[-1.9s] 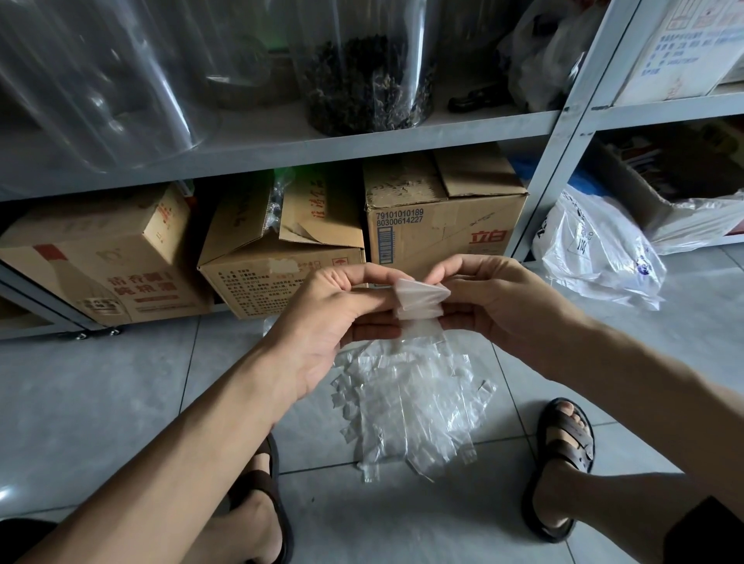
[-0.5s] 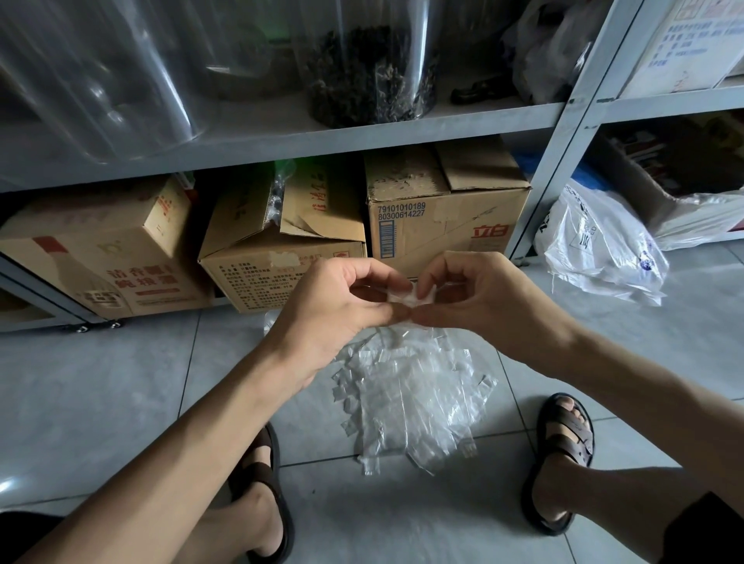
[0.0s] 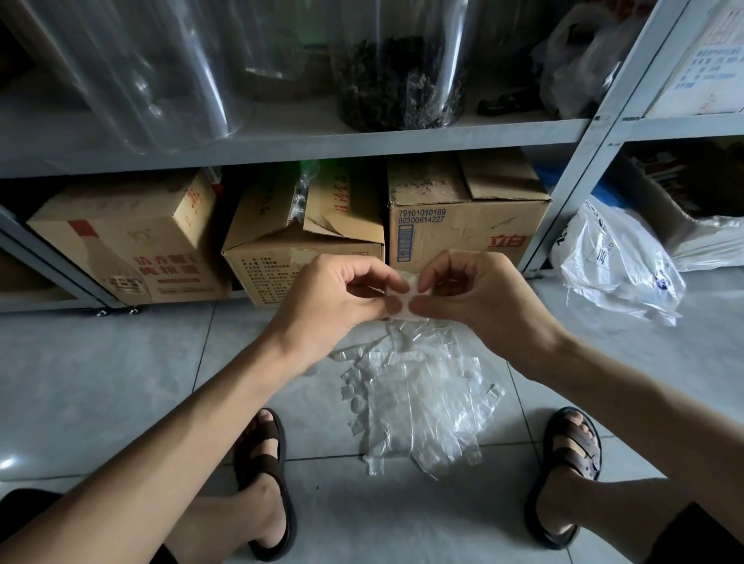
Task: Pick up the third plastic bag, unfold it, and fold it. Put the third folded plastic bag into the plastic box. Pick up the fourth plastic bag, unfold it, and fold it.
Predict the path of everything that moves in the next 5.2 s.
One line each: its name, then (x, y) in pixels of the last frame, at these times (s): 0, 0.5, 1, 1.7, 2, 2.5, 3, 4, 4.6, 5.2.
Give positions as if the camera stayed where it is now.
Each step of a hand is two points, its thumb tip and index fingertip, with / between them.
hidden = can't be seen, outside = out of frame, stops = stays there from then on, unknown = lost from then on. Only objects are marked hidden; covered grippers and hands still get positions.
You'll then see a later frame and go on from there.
translucent plastic bag: (406, 298) (297, 290) (279, 323) (283, 344) (281, 345) (291, 341) (289, 349) (300, 347) stops
left hand: (400, 309)/(405, 287) (296, 298)/(297, 280) (273, 336)/(277, 326) (275, 354)/(275, 354) (278, 355)/(278, 354) (281, 353)/(278, 352) (281, 354)/(277, 353) (355, 392)/(356, 388) stops
right hand: (408, 313)/(420, 299) (296, 305)/(300, 287) (297, 327)/(291, 325) (299, 353)/(293, 347) (297, 348)/(295, 349) (301, 329)/(299, 334) (297, 346)/(292, 343) (410, 410)/(406, 375) (414, 390)/(411, 378) (399, 380)/(400, 376)

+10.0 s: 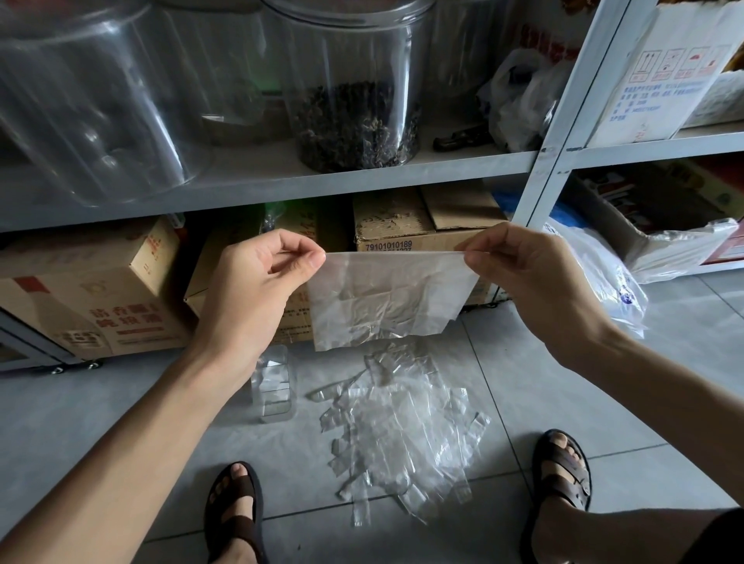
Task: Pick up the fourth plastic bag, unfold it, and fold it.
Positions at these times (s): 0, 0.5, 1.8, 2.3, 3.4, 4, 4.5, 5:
translucent plastic bag: (389, 298) (392, 310) (407, 321) (403, 342) (417, 348) (390, 368) (390, 351) (369, 332)
left hand: (319, 258)/(322, 258) (313, 256)/(322, 253) (364, 325)/(390, 317) (356, 331)/(392, 327) (358, 306)/(357, 323) (383, 324)/(395, 317) (367, 304)/(380, 304) (349, 293)/(362, 289)
right hand: (464, 261)/(462, 256) (462, 262)/(465, 253) (432, 291)/(434, 290) (431, 298)/(430, 295) (401, 311)/(404, 288) (392, 324)/(394, 306) (409, 299)/(400, 311) (407, 321)/(404, 327)

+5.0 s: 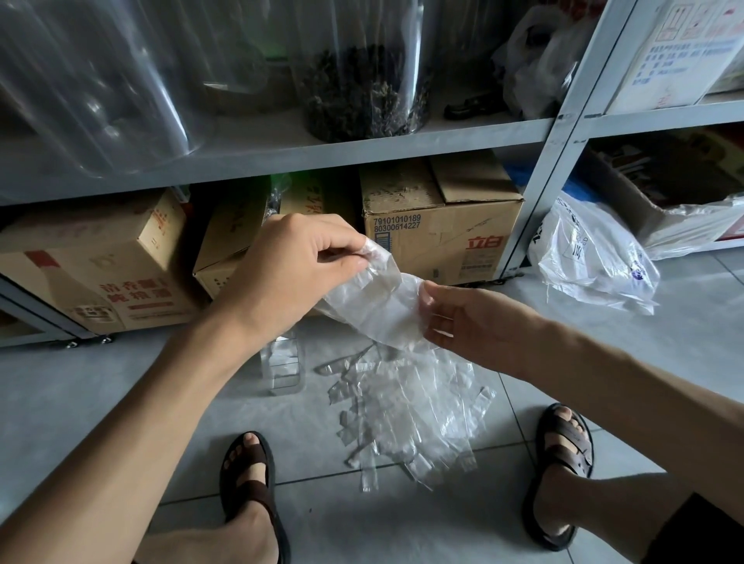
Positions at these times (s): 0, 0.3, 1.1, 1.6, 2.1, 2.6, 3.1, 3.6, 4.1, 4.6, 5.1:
translucent plastic bag: (381, 300) (383, 297) (392, 321) (411, 282) (399, 282) (392, 284) (398, 289) (401, 290) (394, 311) (404, 282) (414, 286)
left hand: (361, 260)/(374, 256) (357, 256)/(369, 251) (373, 294)/(406, 281) (380, 279)/(375, 259) (377, 253)/(373, 251) (373, 273)/(377, 264) (397, 259)/(371, 230) (389, 254)/(386, 242) (386, 260)/(388, 255) (386, 224)/(394, 241) (403, 259)/(418, 271)
right hand: (419, 290)/(416, 296) (431, 277)/(430, 273) (387, 295)/(389, 281) (425, 261)/(421, 262) (423, 262)/(419, 246) (421, 266)/(423, 260) (424, 260)/(424, 254) (423, 255)/(426, 250) (422, 270)/(439, 244) (435, 230)/(430, 241) (438, 226)/(435, 248)

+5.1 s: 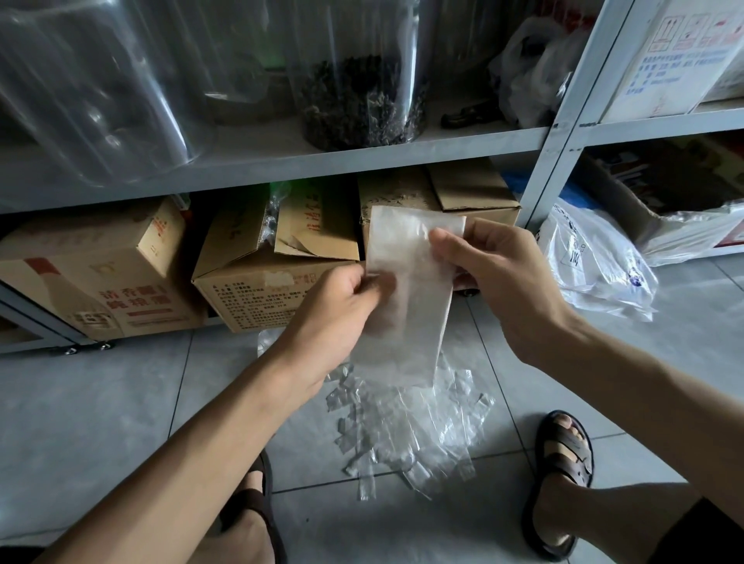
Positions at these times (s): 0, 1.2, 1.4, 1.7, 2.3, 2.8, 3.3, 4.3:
translucent plastic bag: (408, 295) (381, 265) (377, 263) (394, 276) (398, 284) (399, 298) (402, 272) (415, 304)
left hand: (397, 269)/(412, 280) (359, 253)/(372, 265) (357, 253)/(371, 260) (372, 263)/(383, 271) (378, 274)/(384, 274) (375, 278)/(382, 272) (366, 285)/(376, 267) (360, 265)/(381, 276)
right hand: (431, 236)/(429, 257) (410, 345)/(406, 338) (412, 339)/(408, 341) (428, 269)/(419, 287) (425, 283)/(419, 291) (431, 279)/(425, 276) (432, 275)/(430, 275) (442, 278)/(434, 281)

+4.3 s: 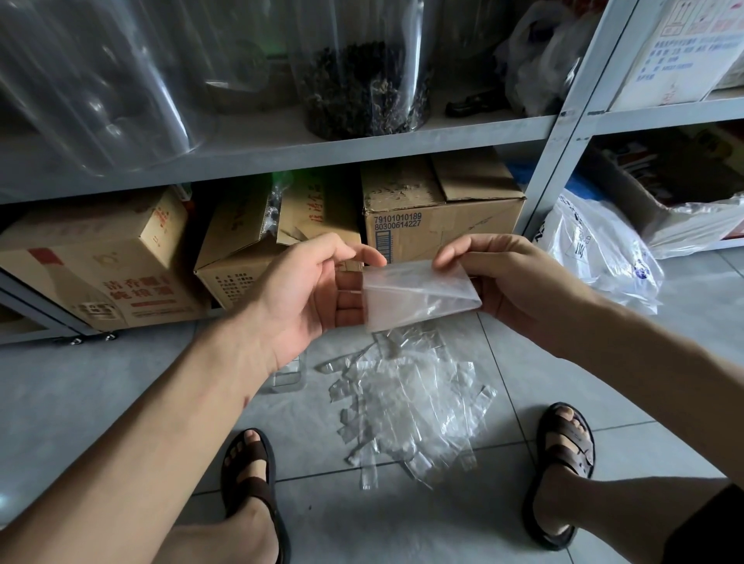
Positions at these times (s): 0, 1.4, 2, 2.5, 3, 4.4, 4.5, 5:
translucent plastic bag: (418, 294) (404, 281) (410, 276) (411, 276) (415, 289) (405, 286) (405, 285) (395, 323)
left hand: (363, 254)/(384, 266) (386, 276)/(388, 279) (383, 282)/(384, 275) (376, 285)/(379, 271) (363, 289)/(380, 286) (377, 301)/(383, 280) (377, 301)/(383, 276) (367, 314)/(389, 263)
right hand: (446, 269)/(438, 271) (426, 286)/(415, 280) (431, 287)/(426, 283) (435, 285)/(427, 282) (448, 275)/(438, 279) (441, 311)/(435, 302) (444, 292)/(441, 291) (415, 332)/(410, 325)

